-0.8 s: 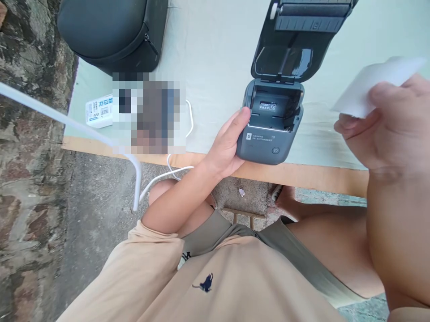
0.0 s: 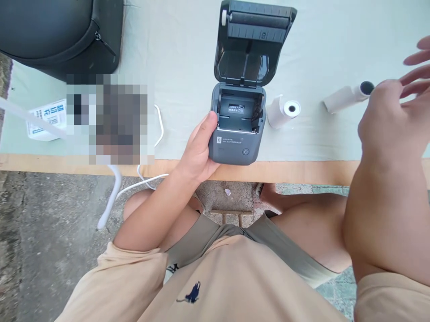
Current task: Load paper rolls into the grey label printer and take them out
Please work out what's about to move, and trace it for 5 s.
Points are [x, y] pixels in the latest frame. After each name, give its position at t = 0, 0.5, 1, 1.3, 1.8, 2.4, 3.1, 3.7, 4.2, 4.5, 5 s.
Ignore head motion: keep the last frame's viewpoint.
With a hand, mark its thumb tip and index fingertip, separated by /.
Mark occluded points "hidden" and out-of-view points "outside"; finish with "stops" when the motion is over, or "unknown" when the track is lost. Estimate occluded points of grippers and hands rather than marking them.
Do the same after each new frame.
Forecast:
thin paper roll with black core: [349, 97] [350, 94] [300, 99] [252, 103] [232, 120] [240, 129] [237, 159] [232, 155] [242, 127] [242, 125] [263, 113]
left hand: [210, 104]/[235, 109] [211, 100]/[235, 109] [216, 101]/[240, 109] [226, 108]/[236, 117] [228, 114]/[234, 116] [242, 139]/[229, 113] [232, 124]/[233, 118] [207, 105]/[230, 112] [222, 111]/[234, 120] [226, 114]/[236, 118] [229, 117]/[238, 118]
right hand: [353, 92]/[384, 56] [325, 108]/[350, 70] unknown

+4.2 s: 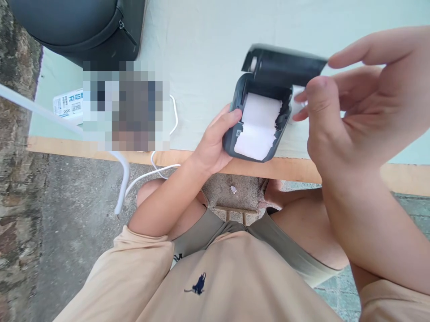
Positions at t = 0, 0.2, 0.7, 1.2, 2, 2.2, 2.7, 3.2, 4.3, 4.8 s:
thick white paper roll: [298, 104] [298, 104] [298, 104] [298, 104] [303, 104] [320, 88] [329, 74] [268, 105] [258, 120] [254, 144]
thin paper roll with black core: [261, 116] [260, 116] [287, 101] [405, 45] [361, 81] stops
left hand: [241, 100]/[251, 111] [245, 103]/[253, 109] [249, 105]/[255, 109] [245, 102]/[253, 114] [240, 102]/[255, 109] [246, 100]/[256, 110] [246, 97]/[249, 104] [252, 100]/[250, 104] [260, 128]/[247, 106] [246, 111]/[246, 101]
right hand: [312, 79]/[307, 76] [273, 109]/[273, 99] [284, 119]/[286, 92] [385, 61]/[395, 29] [283, 125]/[295, 91] [309, 102]/[348, 47] [299, 99]/[329, 35] [271, 116]/[270, 106] [299, 69]/[325, 3] [263, 113]/[265, 77]

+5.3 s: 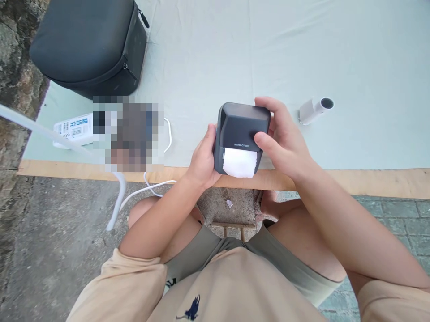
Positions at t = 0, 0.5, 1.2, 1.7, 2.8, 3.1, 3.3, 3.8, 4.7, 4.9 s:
thick white paper roll: [240, 162] [234, 163] [249, 143] [304, 103] [280, 127] stops
thin paper roll with black core: [316, 110] [316, 110] [316, 110] hidden [318, 107] [327, 97] [337, 92] [255, 131] [246, 142] [244, 159]
left hand: [210, 114]/[237, 121] [211, 116]/[238, 122] [239, 127]/[241, 130] [231, 124]/[237, 130] [231, 124]/[237, 133] [230, 124]/[238, 131] [229, 126]/[238, 131] [237, 126]/[241, 129] [246, 149]/[236, 129] [246, 151]/[235, 130]
right hand: [250, 137]/[248, 104] [243, 159]/[249, 100] [252, 137]/[248, 126] [295, 106]/[283, 93] [300, 123]/[313, 103] [313, 110]/[334, 80] [323, 89]/[336, 73] [258, 135]/[259, 132] [272, 119]/[284, 65] [266, 126]/[260, 106]

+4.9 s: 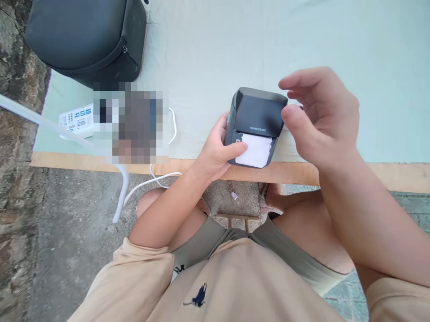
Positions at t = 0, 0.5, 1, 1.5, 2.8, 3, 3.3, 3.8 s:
thin paper roll with black core: [254, 149] [248, 159] [249, 154] [247, 154] [264, 112] [302, 98] [357, 76] [323, 100]
left hand: [258, 140]/[244, 118] [246, 121]/[246, 122] [226, 107]/[244, 116] [222, 105]/[245, 116] [233, 111]/[244, 118] [227, 110]/[246, 115] [229, 110]/[247, 114] [224, 109]/[246, 116]
right hand: [281, 111]/[274, 88] [258, 141]/[253, 106] [260, 140]/[262, 104] [254, 145]/[267, 99] [275, 119]/[260, 100] unknown

